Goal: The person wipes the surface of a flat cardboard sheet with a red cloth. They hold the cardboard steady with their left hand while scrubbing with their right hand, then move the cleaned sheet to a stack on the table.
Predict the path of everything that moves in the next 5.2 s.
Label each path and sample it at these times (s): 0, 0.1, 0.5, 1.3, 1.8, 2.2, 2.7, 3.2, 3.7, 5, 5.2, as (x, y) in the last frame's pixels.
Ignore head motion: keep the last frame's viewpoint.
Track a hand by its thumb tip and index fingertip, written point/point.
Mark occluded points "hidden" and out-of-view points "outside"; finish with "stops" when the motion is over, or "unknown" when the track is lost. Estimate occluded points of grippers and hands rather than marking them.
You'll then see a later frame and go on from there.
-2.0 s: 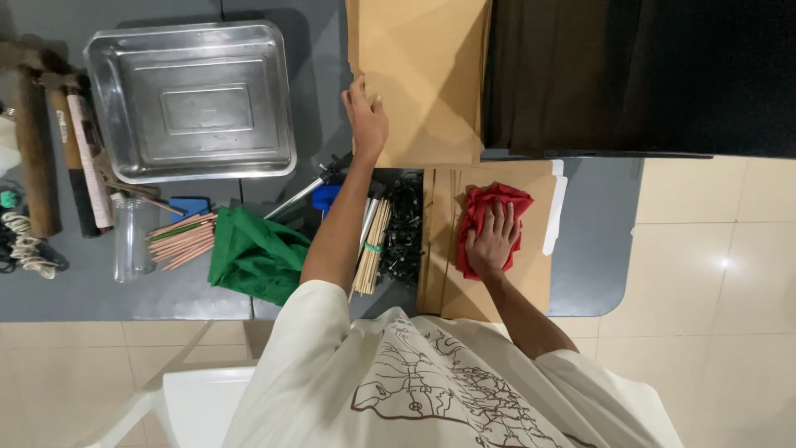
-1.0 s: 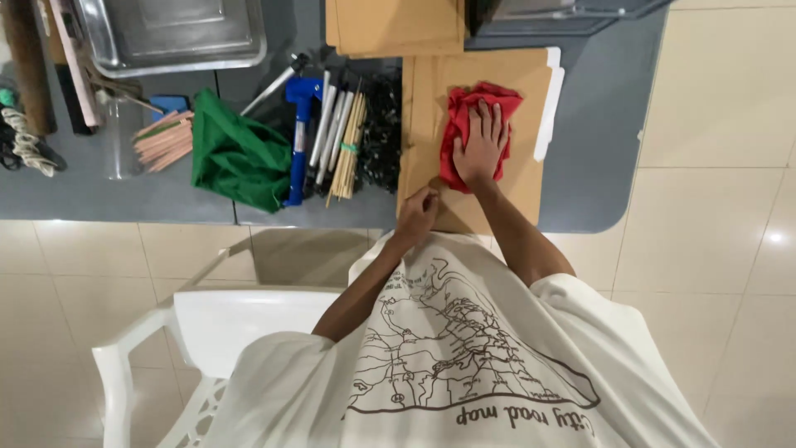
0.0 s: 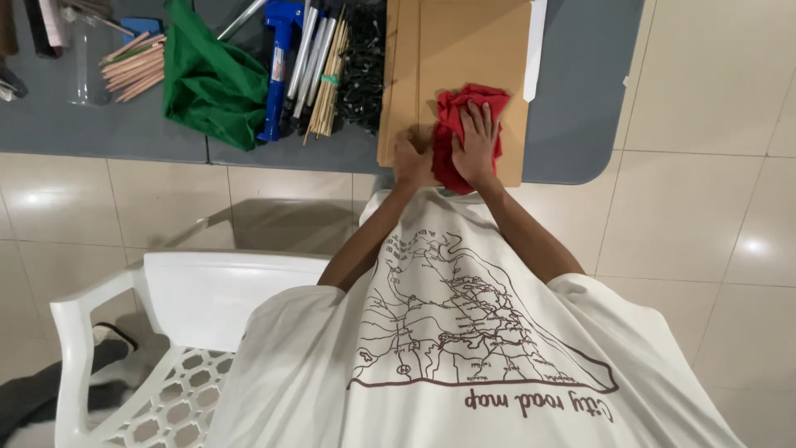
red cloth: (469, 134) (468, 136) (467, 132) (460, 146) (451, 158) (486, 99) (464, 138) (480, 133) (469, 122) (490, 97) (474, 165)
left hand: (431, 146)/(409, 131) (431, 143)/(407, 127) (434, 138)/(418, 141) (416, 133)/(422, 135) (418, 138)/(423, 132) (421, 132)/(426, 133) (411, 125)/(416, 123) (425, 134)/(431, 135) (425, 128)/(430, 128) (432, 134)/(438, 135) (424, 135)/(429, 138)
right hand: (454, 135)/(461, 107) (458, 134)/(464, 106) (473, 124)/(481, 105) (456, 155)/(456, 127) (440, 180)/(437, 147) (466, 108)/(484, 75) (455, 149)/(458, 125) (469, 147)/(472, 119) (456, 136)/(458, 107) (471, 105)/(484, 74) (460, 182)/(462, 152)

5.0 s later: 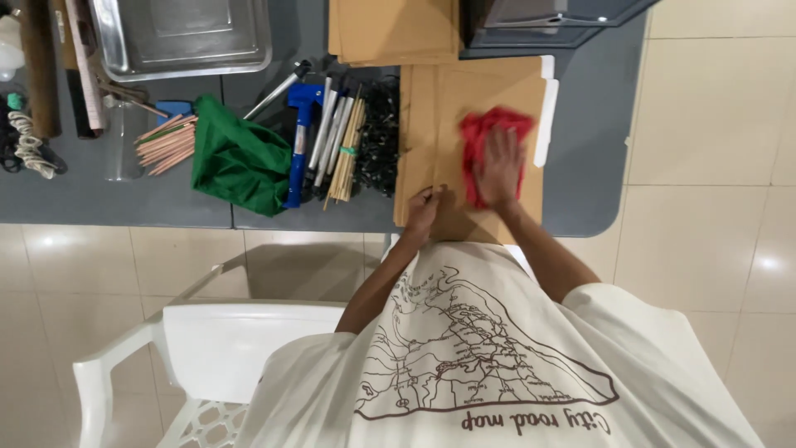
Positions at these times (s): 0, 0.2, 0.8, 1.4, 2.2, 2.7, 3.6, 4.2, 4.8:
red cloth: (494, 154) (483, 217) (534, 211) (517, 214) (510, 134) (445, 114) (442, 212) (518, 190) (519, 195)
brown cardboard sheet: (489, 154) (478, 155) (514, 142) (452, 174) (469, 155) (473, 157) (465, 154) (438, 156) (358, 95)
left hand: (441, 188)/(446, 187) (434, 189)/(439, 191) (489, 210)/(489, 194) (410, 199)/(406, 203) (425, 189)/(428, 180) (426, 200)/(431, 186) (414, 190)/(419, 183) (399, 203)/(401, 198) (307, 147)/(305, 146)
right hand: (476, 161)/(486, 135) (471, 233)/(471, 205) (519, 186)/(503, 169) (515, 196)/(513, 186) (485, 139)/(504, 115) (430, 131)/(432, 103) (433, 236)/(432, 205) (506, 201)/(516, 174) (501, 199)/(523, 177)

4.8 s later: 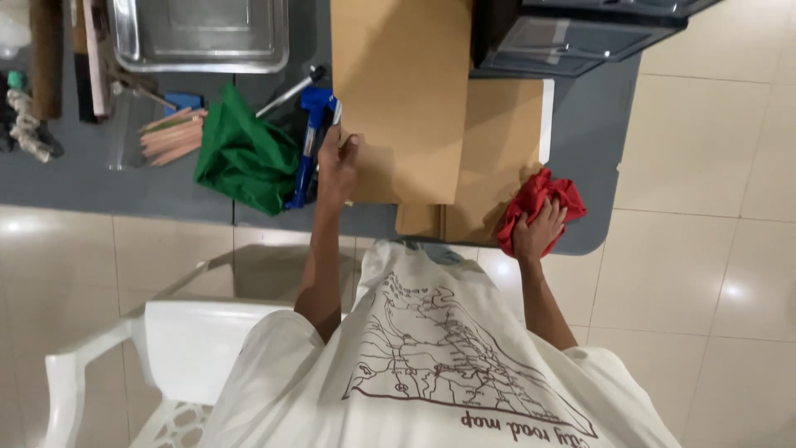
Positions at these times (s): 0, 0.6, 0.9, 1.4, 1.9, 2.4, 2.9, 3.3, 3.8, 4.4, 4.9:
red cloth: (541, 209) (526, 215) (523, 212) (529, 217) (504, 187) (540, 221) (469, 249) (539, 214) (517, 240) (479, 231) (463, 170)
brown cardboard sheet: (398, 97) (411, 20) (423, 12) (414, 64) stops
brown cardboard sheet: (498, 162) (498, 162) (498, 162) (498, 162) (506, 181) (508, 192) (488, 191) (474, 187) (485, 203) (489, 213) (492, 215)
left hand: (356, 138)/(353, 136) (368, 18)/(364, 10) (386, 19)/outside (380, 52)/(374, 2) (459, 216)/(455, 205) (460, 212)/(460, 207) (447, 226)/(451, 216) (438, 213)/(440, 208) (439, 214)/(442, 213) (434, 223)/(439, 207) (441, 218)/(446, 202)
right hand: (523, 211)/(547, 193) (518, 211)/(543, 200) (516, 209)/(541, 197) (522, 212)/(547, 201) (492, 198)/(508, 166) (518, 227)/(549, 206) (458, 265)/(466, 238) (518, 224)/(541, 200) (512, 258)/(518, 231) (471, 247)/(478, 220) (448, 183)/(459, 154)

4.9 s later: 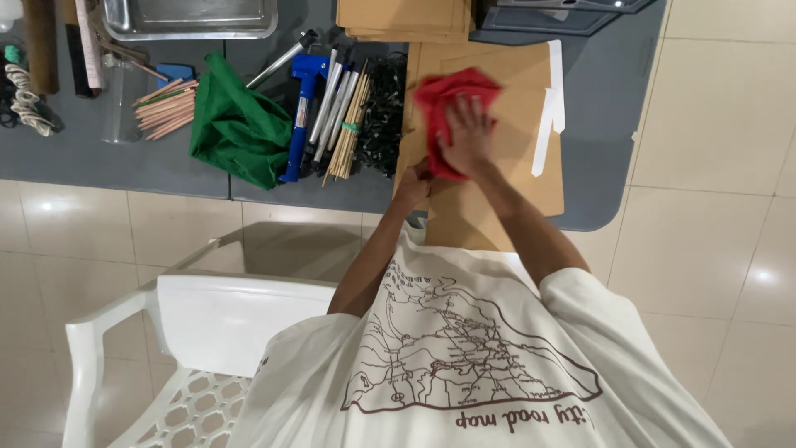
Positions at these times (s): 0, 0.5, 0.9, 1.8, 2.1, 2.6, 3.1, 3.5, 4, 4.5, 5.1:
red cloth: (454, 119) (532, 117) (467, 176) (531, 170) (559, 166) (471, 200) (447, 192) (510, 160) (510, 118) (511, 109) (478, 162)
brown cardboard sheet: (488, 168) (485, 177) (487, 173) (509, 149) (478, 143) (461, 126) (472, 144) (480, 166) (478, 169) (480, 170) (481, 178)
left hand: (434, 174)/(440, 158) (438, 182)/(439, 172) (433, 189)/(440, 168) (488, 184)/(505, 160) (418, 153)/(410, 146) (421, 139)/(423, 134) (426, 147)/(429, 148) (432, 164)/(431, 166) (433, 166)/(438, 159) (434, 168)/(430, 169) (438, 159)/(441, 163)
right hand: (439, 135)/(449, 102) (510, 126)/(528, 93) (461, 196)/(462, 164) (518, 167)/(524, 150) (542, 162)/(552, 137) (471, 221)/(465, 189) (423, 209)/(428, 182) (486, 166)/(504, 141) (485, 119)/(511, 97) (484, 112)/(502, 87) (463, 178)/(472, 149)

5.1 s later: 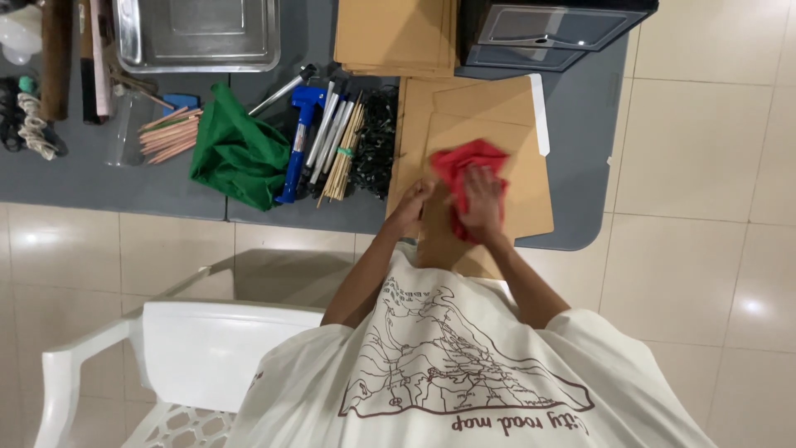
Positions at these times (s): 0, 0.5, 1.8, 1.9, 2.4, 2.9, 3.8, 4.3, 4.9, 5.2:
red cloth: (470, 183) (521, 165) (524, 180) (528, 186) (515, 200) (482, 236) (509, 184) (503, 197) (484, 191) (520, 140)
brown cardboard sheet: (473, 202) (459, 162) (404, 41) stops
brown cardboard sheet: (498, 106) (498, 106) (498, 106) (498, 106) (498, 163) (487, 174) (486, 182) (481, 176) stops
left hand: (432, 181)/(434, 186) (411, 204)/(412, 200) (384, 56)/(378, 37) (419, 106)/(420, 99) (456, 192)/(450, 186) (446, 196)/(446, 194) (446, 192)/(450, 187) (448, 193)/(450, 185) (450, 206)/(458, 182) (454, 195)/(457, 187)
right hand: (455, 198)/(464, 171) (506, 179)/(522, 150) (528, 178)/(551, 157) (538, 176)/(553, 158) (525, 187)/(529, 182) (469, 249)/(465, 219) (486, 187)/(502, 162) (486, 200)/(492, 176) (470, 197)/(472, 171) (503, 137)/(520, 114)

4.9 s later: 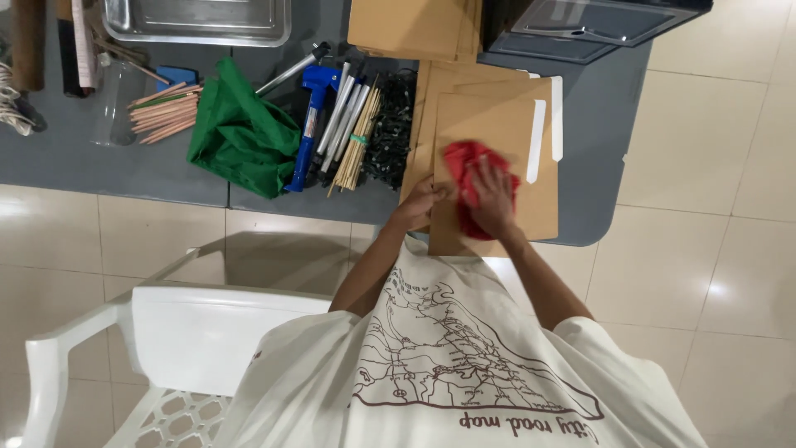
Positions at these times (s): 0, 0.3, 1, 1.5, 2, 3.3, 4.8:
red cloth: (480, 185) (519, 134) (505, 121) (453, 209) (517, 201) (455, 231) (465, 128)
brown cardboard sheet: (486, 177) (486, 173) (488, 179) (479, 175) (490, 168) (469, 179) (473, 185)
left hand: (444, 199)/(453, 175) (449, 188)/(452, 179) (444, 196)/(448, 181) (444, 172)/(451, 171) (469, 178)/(486, 182) (431, 193)/(435, 183) (432, 202)/(436, 189)
right hand: (465, 190)/(469, 164) (502, 130)/(521, 107) (493, 114)/(506, 97) (444, 213)/(450, 187) (506, 194)/(531, 163) (432, 249)/(431, 220) (445, 138)/(457, 100)

